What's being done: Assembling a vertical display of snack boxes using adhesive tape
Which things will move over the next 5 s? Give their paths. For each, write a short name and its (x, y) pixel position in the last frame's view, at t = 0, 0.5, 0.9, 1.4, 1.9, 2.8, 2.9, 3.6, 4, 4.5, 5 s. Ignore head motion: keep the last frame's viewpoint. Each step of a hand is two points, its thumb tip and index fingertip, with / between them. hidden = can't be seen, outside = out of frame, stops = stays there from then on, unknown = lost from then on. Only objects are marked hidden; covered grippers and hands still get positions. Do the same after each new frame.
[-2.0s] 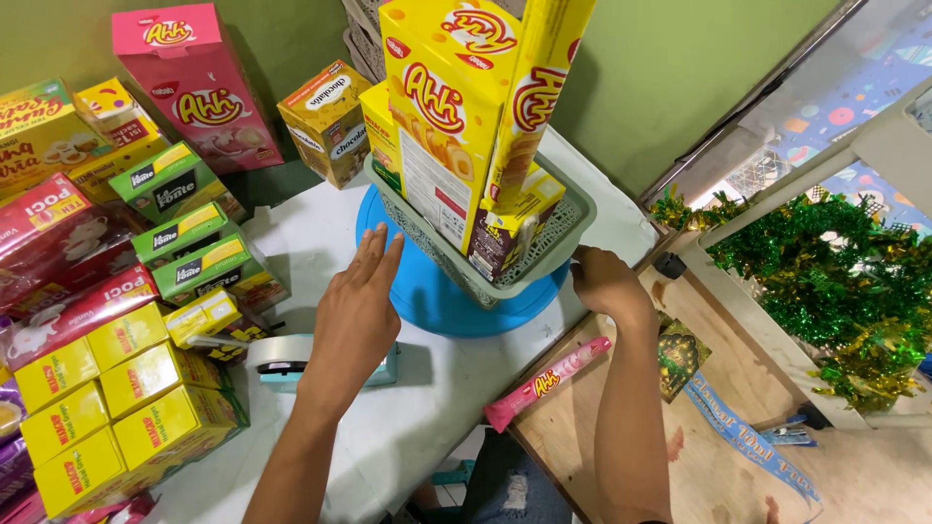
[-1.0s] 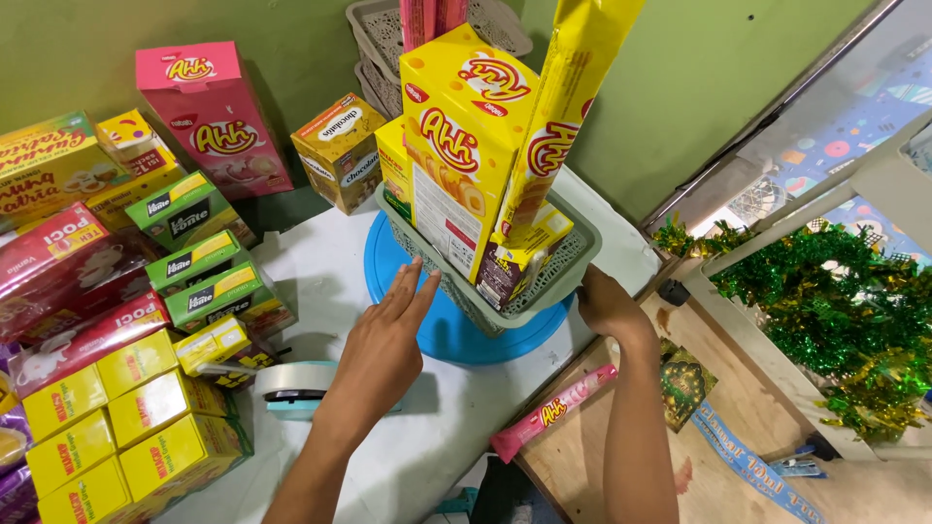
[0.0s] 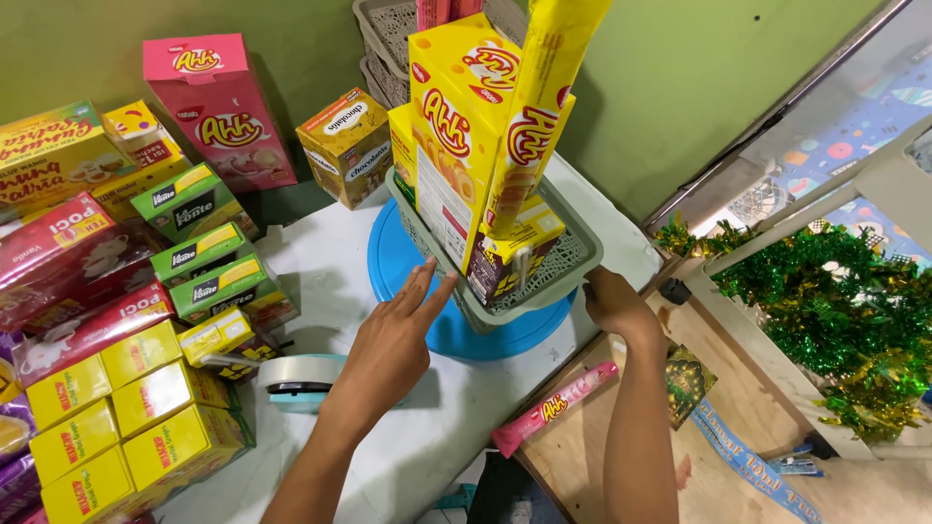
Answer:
long yellow Ahh snack packet: (534, 119) (500, 114) (503, 114) (493, 107) (496, 106) (407, 79) (403, 79) (401, 62) (412, 61) (440, 48) (441, 52)
left hand: (404, 336)/(455, 276) (439, 346)/(446, 264) (474, 329)/(438, 252) (469, 325)/(434, 251) (422, 308)/(400, 247) (386, 341)/(402, 299) (389, 340)/(402, 298) (388, 343)/(397, 295) (388, 343)/(396, 296) (387, 343)/(398, 295) (372, 324)/(373, 268)
right hand: (584, 287)/(579, 281) (563, 298)/(566, 275) (553, 296)/(563, 279) (555, 293)/(565, 278) (574, 288)/(572, 276) (574, 289)/(557, 271) (569, 293)/(555, 283) (576, 291)/(566, 288) (567, 300)/(560, 303) (564, 317)/(560, 320) (598, 297)/(596, 295)

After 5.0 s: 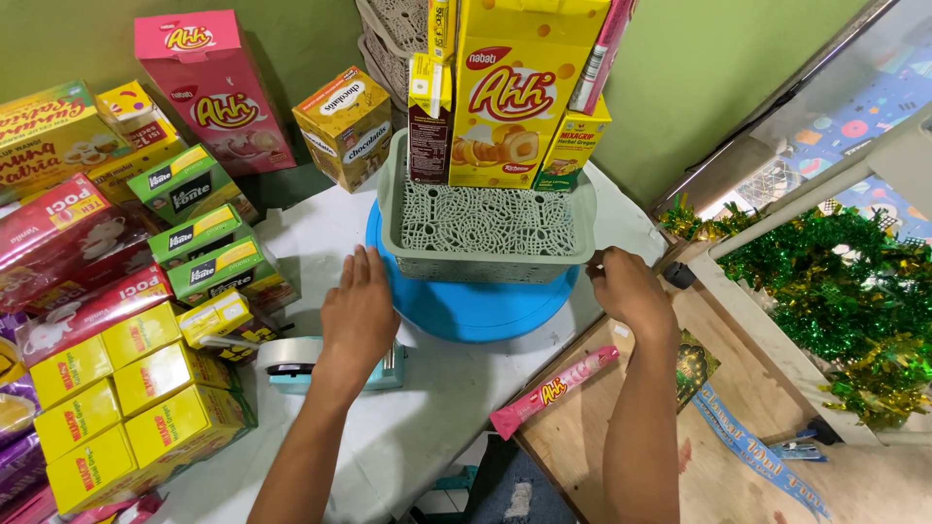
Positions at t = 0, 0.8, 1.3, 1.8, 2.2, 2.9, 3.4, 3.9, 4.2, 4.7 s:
long yellow Ahh snack packet: (441, 29) (446, 29) (473, 23) hidden hidden hidden hidden (421, 36) (425, 42) (389, 47)
left hand: (372, 308)/(373, 251) (368, 283)/(395, 241) (375, 298)/(412, 228) (389, 303)/(441, 240) (400, 303)/(457, 246) (387, 300)/(440, 247) (417, 324)/(487, 282) (383, 282)/(423, 243) (380, 288)/(417, 246) (392, 294)/(435, 264)
right hand: (600, 282)/(599, 279) (614, 253)/(576, 235) (623, 244)/(589, 228) (612, 267)/(569, 249) (597, 285)/(555, 276) (593, 284)/(556, 273) (604, 266)/(569, 249) (606, 261)/(575, 242) (609, 256)/(583, 226) (613, 251)/(588, 218)

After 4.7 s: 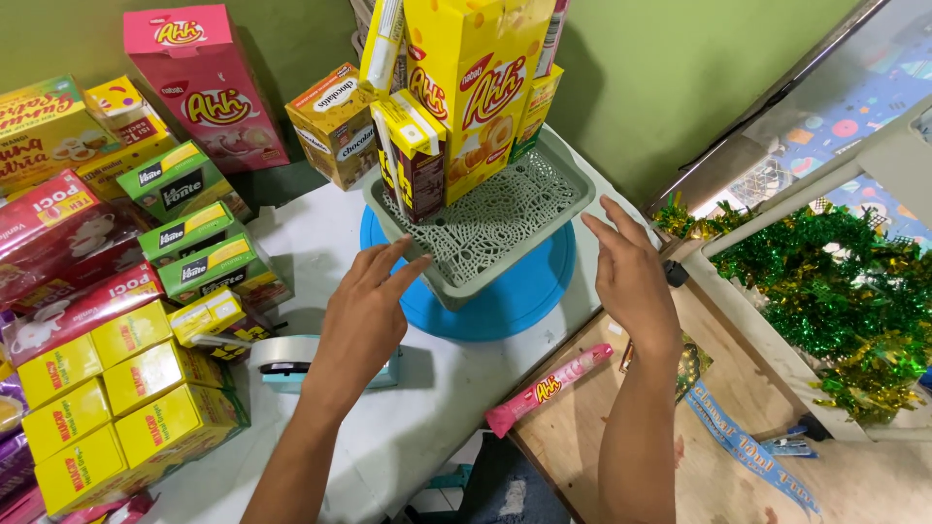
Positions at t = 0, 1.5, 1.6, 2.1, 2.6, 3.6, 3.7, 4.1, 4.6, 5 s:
long yellow Ahh snack packet: (383, 41) (411, 91) (409, 89) (406, 81) (413, 82) (418, 148) stops
left hand: (386, 290)/(429, 260) (375, 300)/(415, 271) (375, 298)/(415, 270) (354, 280)/(381, 254) (323, 265)/(343, 245) (366, 337)/(373, 340) (369, 337)/(375, 343) (367, 339)/(368, 346) (361, 343)/(364, 348) (364, 338)/(368, 341)
right hand: (608, 247)/(582, 215) (596, 248)/(561, 226) (596, 248)/(561, 226) (594, 250)/(560, 233) (584, 249)/(555, 232) (410, 346)/(395, 330) (408, 349)/(393, 335) (405, 350)/(389, 338) (397, 345)/(391, 337) (381, 353)/(382, 351)

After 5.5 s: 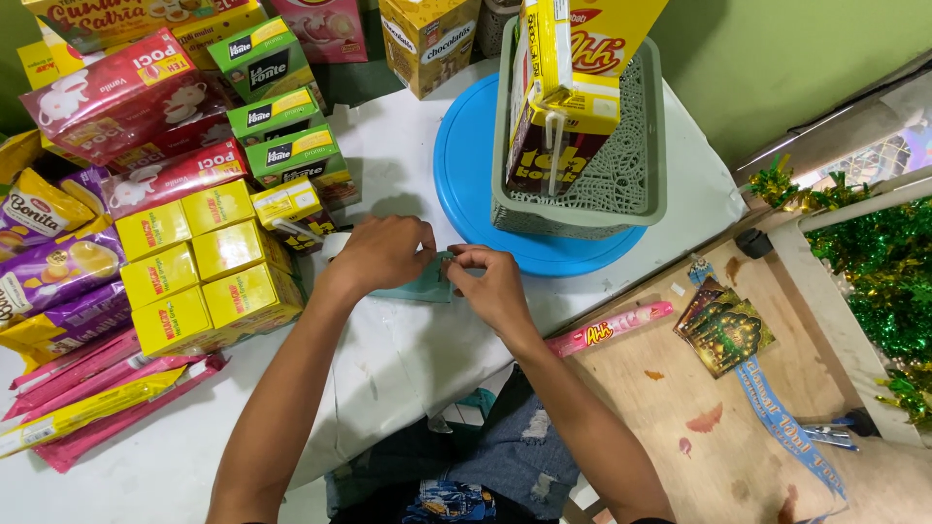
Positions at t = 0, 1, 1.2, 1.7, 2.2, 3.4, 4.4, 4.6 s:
small piece of clear tape: hidden hidden hidden hidden hidden (452, 274) (505, 218) (507, 219)
left hand: (426, 251)/(428, 257) (380, 268)/(387, 250) (382, 267)/(382, 253) (379, 255)/(381, 259) (378, 255)/(386, 258) (446, 288)/(450, 251) (497, 222)/(499, 220) (501, 224)/(502, 226)
right hand: (445, 267)/(444, 273) (456, 268)/(453, 273) (458, 270)/(454, 274) (457, 261)/(457, 268) (459, 264)/(456, 272) (461, 276)/(454, 281) (538, 245)/(509, 220) (531, 246)/(512, 213)

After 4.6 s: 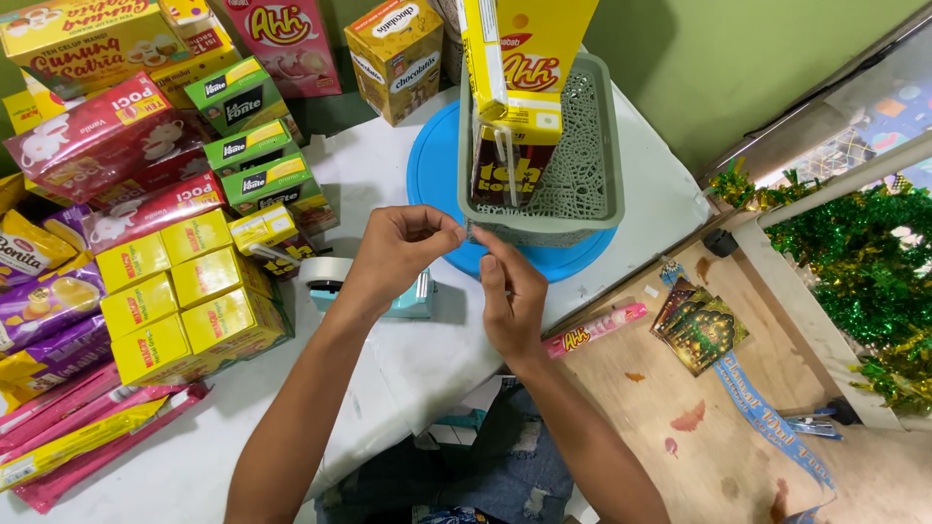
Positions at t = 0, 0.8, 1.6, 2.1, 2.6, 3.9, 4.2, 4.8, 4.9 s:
long yellow Ahh snack packet: (482, 51) (482, 51) (482, 51) (476, 5) outside outside outside outside outside
small piece of clear tape: (469, 230) (472, 236) (517, 203) (550, 170) (540, 157) (551, 150) stops
left hand: (463, 235)/(465, 237) (454, 247)/(458, 245) (429, 162)/(430, 147) outside outside (508, 30)/outside (515, 51)/outside (518, 51)/outside (515, 47)/outside
right hand: (492, 254)/(474, 224) (484, 225)/(481, 232) (525, 203)/(516, 211) (552, 173)/(546, 172) (544, 159)/(534, 162) (553, 154)/(544, 151) stops

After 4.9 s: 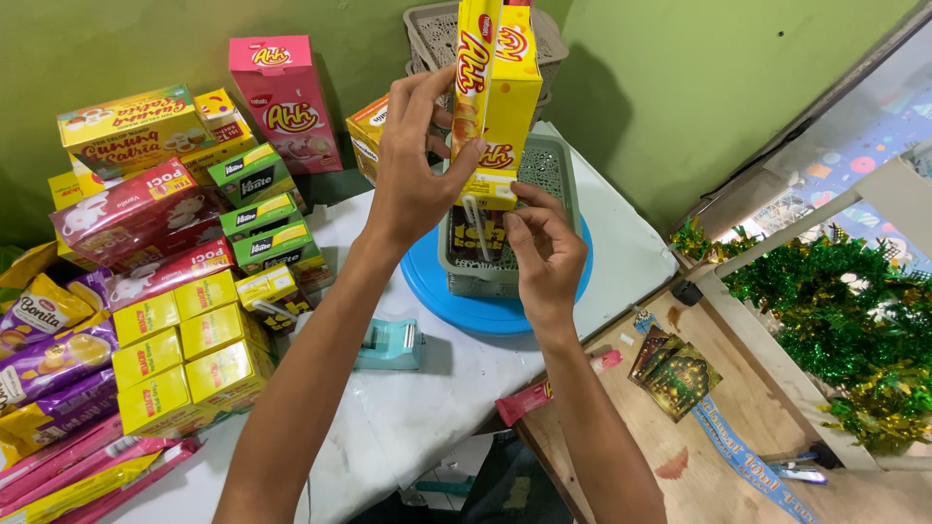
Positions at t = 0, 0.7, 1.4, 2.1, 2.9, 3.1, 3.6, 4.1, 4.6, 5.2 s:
small piece of clear tape: (511, 213) (510, 214) (509, 212) (504, 212) (506, 214) (508, 212) (528, 155) (521, 109) (512, 112) (509, 113)
left hand: (477, 138)/(457, 71) (468, 162)/(452, 96) (470, 159)/(451, 109) (472, 150)/(450, 49) (475, 134)/(428, 44) (476, 135)/(450, 40) stops
right hand: (512, 218)/(505, 220) (512, 218)/(507, 220) (510, 214)/(505, 217) (506, 215)/(503, 219) (510, 216)/(504, 219) (511, 214)/(504, 218) (529, 160)/(526, 159) (524, 111)/(519, 114) (517, 113)/(513, 113) (513, 114)/(511, 115)

